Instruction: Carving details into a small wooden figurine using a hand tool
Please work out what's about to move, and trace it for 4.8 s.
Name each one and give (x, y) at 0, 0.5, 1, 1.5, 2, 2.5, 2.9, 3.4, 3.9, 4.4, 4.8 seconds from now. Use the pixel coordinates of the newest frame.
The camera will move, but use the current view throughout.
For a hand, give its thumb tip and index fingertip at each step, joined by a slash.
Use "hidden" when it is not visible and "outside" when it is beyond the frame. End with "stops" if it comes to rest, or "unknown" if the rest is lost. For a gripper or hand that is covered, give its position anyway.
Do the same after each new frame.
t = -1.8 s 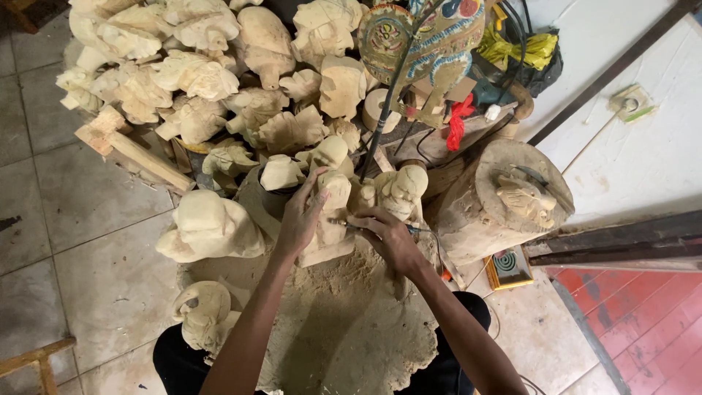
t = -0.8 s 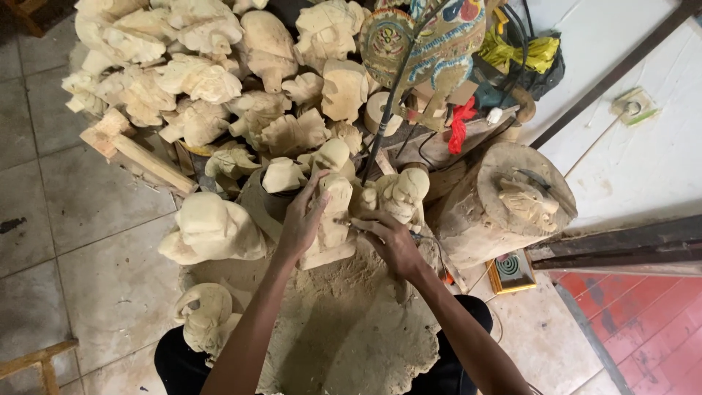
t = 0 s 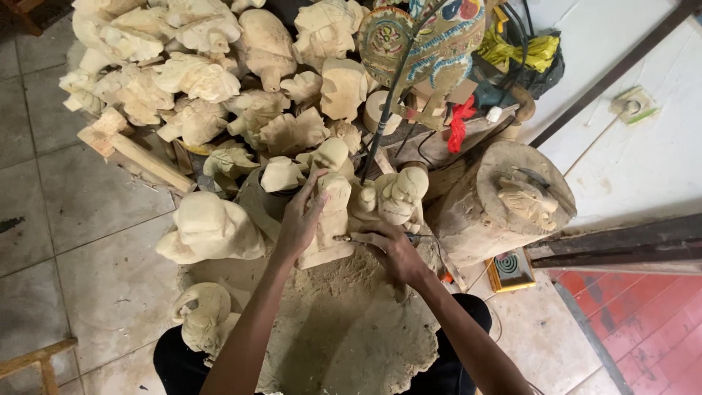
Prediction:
corded rotary carving tool: (378, 239) (380, 235) (376, 245) (380, 241) (386, 239) (387, 238) (386, 237) (388, 236) (392, 244) (390, 245) (389, 249)
left hand: (327, 190)/(328, 167) (327, 191)/(328, 169) (330, 195)/(329, 172) (335, 196)/(325, 175) (337, 195)/(330, 178) (339, 199)/(330, 182) (334, 200)/(328, 181) (337, 199)/(328, 180) (337, 196)/(328, 177) (330, 194)/(323, 177) (329, 195)/(322, 176)
right hand: (360, 243)/(349, 235) (361, 233)/(356, 223) (357, 245)/(352, 237) (349, 240)/(345, 233) (355, 243)/(351, 242) (356, 244)/(356, 238) (358, 242)/(354, 238) (356, 244)/(354, 238) (361, 253)/(361, 249) (361, 253)/(360, 247) (361, 257)/(361, 253)

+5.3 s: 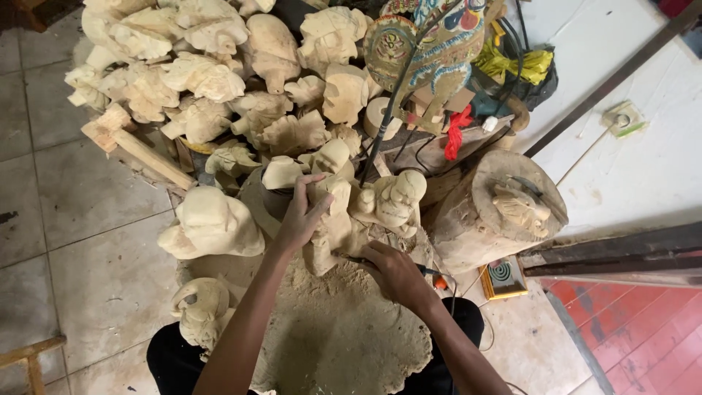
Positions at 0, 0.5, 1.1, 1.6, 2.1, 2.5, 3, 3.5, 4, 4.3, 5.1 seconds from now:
corded rotary carving tool: (384, 264) (388, 266) (385, 277) (391, 268) (385, 274) (385, 276) (385, 282) (386, 279) (388, 280) (398, 280) (394, 284)
left hand: (331, 196)/(325, 179) (344, 284)/(312, 217) (346, 276)/(319, 241) (348, 278)/(323, 236) (347, 275)/(322, 236) (345, 273)/(322, 237) (346, 277)/(319, 225) (345, 275)/(322, 235) stops
right hand: (359, 267)/(360, 265) (361, 265)/(362, 258) (359, 269)/(354, 264) (366, 269)/(367, 271) (355, 278)/(353, 276) (356, 279)/(353, 278) (358, 279)/(351, 271) (363, 279)/(357, 276) (368, 272)/(362, 268) (372, 271)/(368, 270) (370, 278)/(368, 278)

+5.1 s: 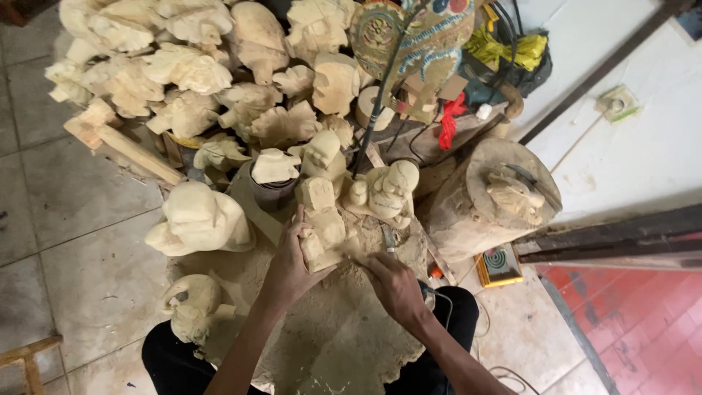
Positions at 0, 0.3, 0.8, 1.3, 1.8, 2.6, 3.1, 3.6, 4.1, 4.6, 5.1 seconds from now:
small pale wooden figurine: (325, 224) (325, 224) (325, 225) (325, 226) (320, 232) (319, 230) (321, 228) (321, 230) (320, 232) (316, 235) (318, 228)
corded rotary carving tool: (387, 274) (385, 274) (381, 277) (380, 280) (379, 271) (371, 262) (370, 262) (370, 250) (366, 256) (372, 251) (380, 245)
left hand: (336, 268)/(312, 226) (340, 267)/(308, 221) (341, 266)/(306, 218) (345, 265)/(315, 221) (336, 273)/(315, 209) (337, 274)/(316, 212) (337, 273)/(316, 205) (343, 270)/(322, 215) (340, 267)/(321, 214) (332, 277)/(320, 219) (340, 270)/(320, 211)
right hand: (362, 268)/(361, 269) (362, 267)/(360, 262) (357, 269)/(354, 261) (357, 274)/(350, 261) (357, 267)/(346, 261) (342, 261)/(337, 257) (346, 262)/(340, 260) (347, 249)/(341, 247) (341, 258)/(335, 257) (346, 253)/(338, 251) (346, 250)/(344, 247)

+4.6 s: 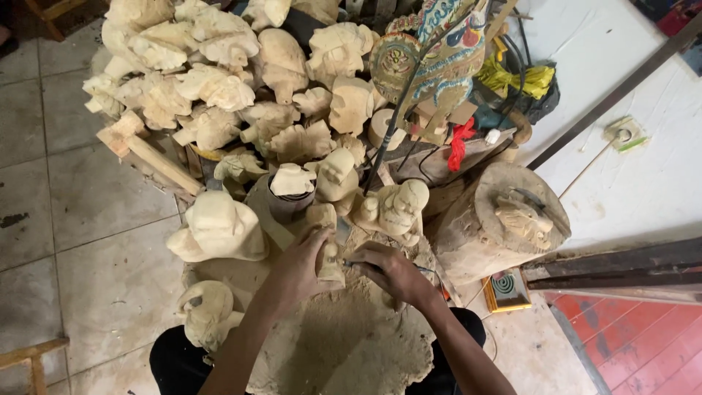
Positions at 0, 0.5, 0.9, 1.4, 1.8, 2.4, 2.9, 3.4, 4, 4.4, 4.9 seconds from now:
corded rotary carving tool: (382, 266) (390, 259) (393, 257) (394, 261) (390, 261) (385, 256) (380, 261) (378, 255) (381, 249) (383, 267) (380, 274)
left hand: (342, 290)/(333, 232) (350, 283)/(333, 225) (350, 279)/(337, 227) (343, 280)/(337, 227) (351, 281)/(335, 229) (354, 277)/(337, 230) (350, 280)/(335, 231) (350, 285)/(333, 234) (350, 279)/(329, 233) (351, 282)/(330, 234) (348, 284)/(328, 235)
right hand: (357, 266)/(349, 264) (358, 263)/(355, 260) (361, 258)/(358, 255) (362, 263)/(360, 260) (359, 261)/(355, 261) (355, 255)/(353, 252) (356, 263)/(350, 259) (355, 251)/(352, 246) (356, 244)/(351, 240) (357, 263)/(352, 263) (354, 274)/(349, 271)

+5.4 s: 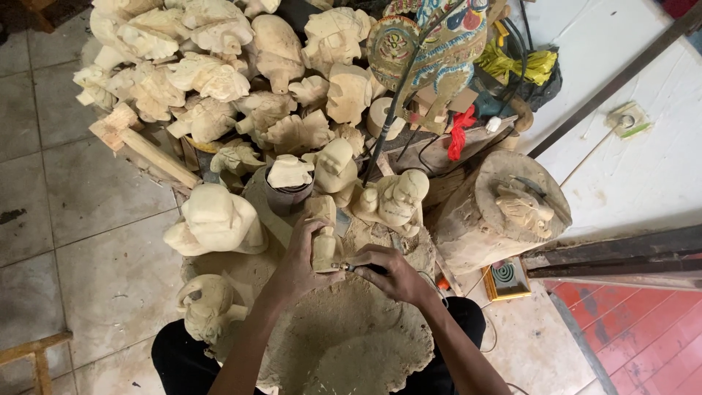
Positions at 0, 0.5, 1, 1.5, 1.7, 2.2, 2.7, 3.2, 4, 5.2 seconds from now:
small pale wooden figurine: (324, 235) (325, 237) (326, 237) (331, 243) (338, 252) (344, 243) (342, 233) (347, 227) (342, 219) (349, 220)
corded rotary carving tool: (378, 269) (382, 267) (378, 255) (385, 249) (395, 242) (384, 245) (379, 239) (392, 221) (410, 217) (414, 220)
left hand: (349, 277)/(327, 227) (347, 281)/(330, 226) (340, 282)/(330, 227) (346, 282)/(335, 222) (353, 273)/(337, 216) (354, 233)/(330, 203) (329, 236)/(340, 197) (370, 262)/(341, 187) (356, 241)/(326, 196) (362, 244)/(333, 194)
right hand: (354, 270)/(347, 266) (359, 268)/(351, 263) (356, 253)/(350, 247) (364, 248)/(359, 241) (380, 243)/(375, 231) (378, 244)/(370, 231) (374, 236)/(370, 228) (372, 221)/(369, 208) (375, 217)/(376, 216) (385, 225)/(385, 224)

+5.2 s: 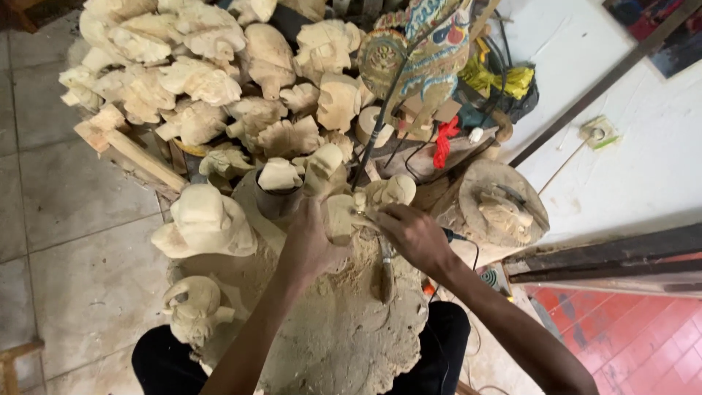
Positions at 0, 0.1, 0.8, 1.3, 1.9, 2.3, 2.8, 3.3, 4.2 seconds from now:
right hand: (375, 229)/(374, 228) (374, 231)/(373, 230) (378, 215)/(380, 217) (378, 211)/(377, 212) (372, 212)/(373, 212) (371, 215)/(371, 216) (363, 228)/(363, 230) (370, 219)/(370, 218) (378, 234)/(375, 227)

